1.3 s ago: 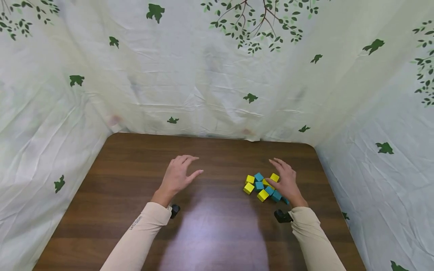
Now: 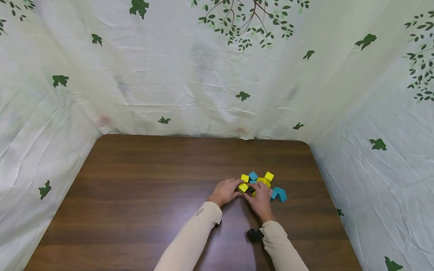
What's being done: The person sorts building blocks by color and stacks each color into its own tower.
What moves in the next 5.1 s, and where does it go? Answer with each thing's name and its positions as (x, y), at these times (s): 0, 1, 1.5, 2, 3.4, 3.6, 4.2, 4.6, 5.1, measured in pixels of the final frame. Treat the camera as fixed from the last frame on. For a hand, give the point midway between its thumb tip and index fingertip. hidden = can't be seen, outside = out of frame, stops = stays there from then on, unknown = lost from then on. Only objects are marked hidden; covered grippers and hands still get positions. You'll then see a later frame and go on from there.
yellow cube block: (243, 187) (239, 188) (222, 180) (196, 175) (178, 182) stops
left hand: (236, 188) (231, 188) (215, 180) (189, 176) (169, 183) stops
right hand: (239, 189) (234, 189) (218, 180) (193, 177) (176, 184) (179, 186) (223, 180) (236, 180) (237, 180)

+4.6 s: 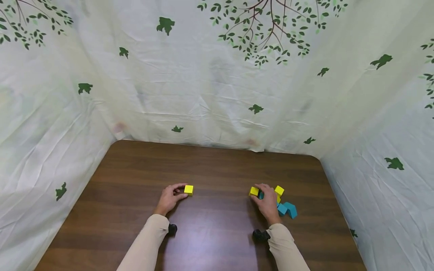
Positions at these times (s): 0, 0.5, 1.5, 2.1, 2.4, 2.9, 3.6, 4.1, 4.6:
yellow cube block: (254, 192) (254, 192) (253, 191) (237, 186) (226, 187) (211, 187) (198, 191) stops
right hand: (247, 190) (247, 191) (246, 189) (230, 185) (220, 186) (205, 186) (191, 190) stops

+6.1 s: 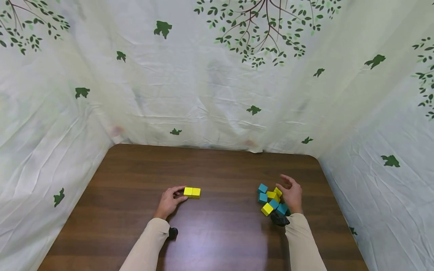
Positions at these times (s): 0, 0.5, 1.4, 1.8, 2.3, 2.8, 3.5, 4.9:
yellow cube block: (277, 192) (277, 192) (277, 190) (276, 188) (276, 188) (278, 188) (279, 183) (219, 184)
right hand: (272, 180) (277, 186) (275, 191) (273, 190) (272, 187) (273, 188) (274, 184) (214, 184)

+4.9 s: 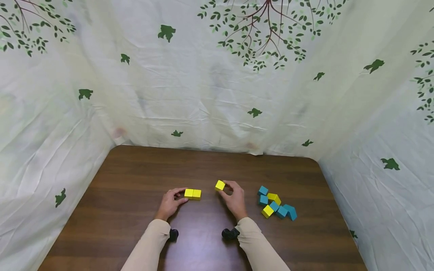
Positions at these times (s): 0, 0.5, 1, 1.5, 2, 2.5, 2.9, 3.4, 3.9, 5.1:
yellow cube block: (220, 185) (206, 185) (194, 187) (189, 190) stops
right hand: (215, 186) (201, 186) (190, 187) (185, 189) (184, 189) (189, 190) (220, 190) (258, 205) (261, 210) (256, 213)

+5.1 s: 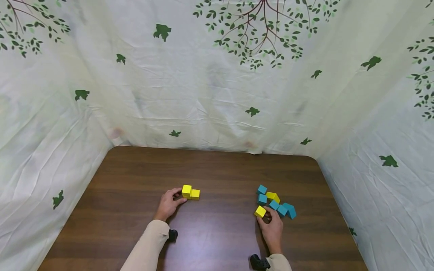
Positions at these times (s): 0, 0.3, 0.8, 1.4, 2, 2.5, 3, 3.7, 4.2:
yellow cube block: (260, 212) (256, 210) (238, 202) (212, 191) (196, 190) stops
right hand: (254, 212) (250, 210) (232, 202) (205, 191) (191, 190) (189, 190) (192, 189) (253, 182) (267, 194)

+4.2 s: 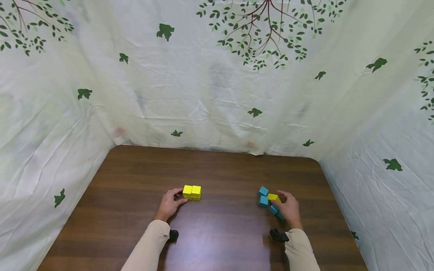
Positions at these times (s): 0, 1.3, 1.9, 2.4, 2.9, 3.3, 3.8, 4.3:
yellow triangular roof block: (274, 198) (274, 195) (269, 189) (245, 188) (224, 186) (212, 187) (197, 186) (192, 188)
right hand: (269, 196) (269, 195) (264, 189) (240, 188) (219, 186) (206, 186) (191, 186) (185, 187)

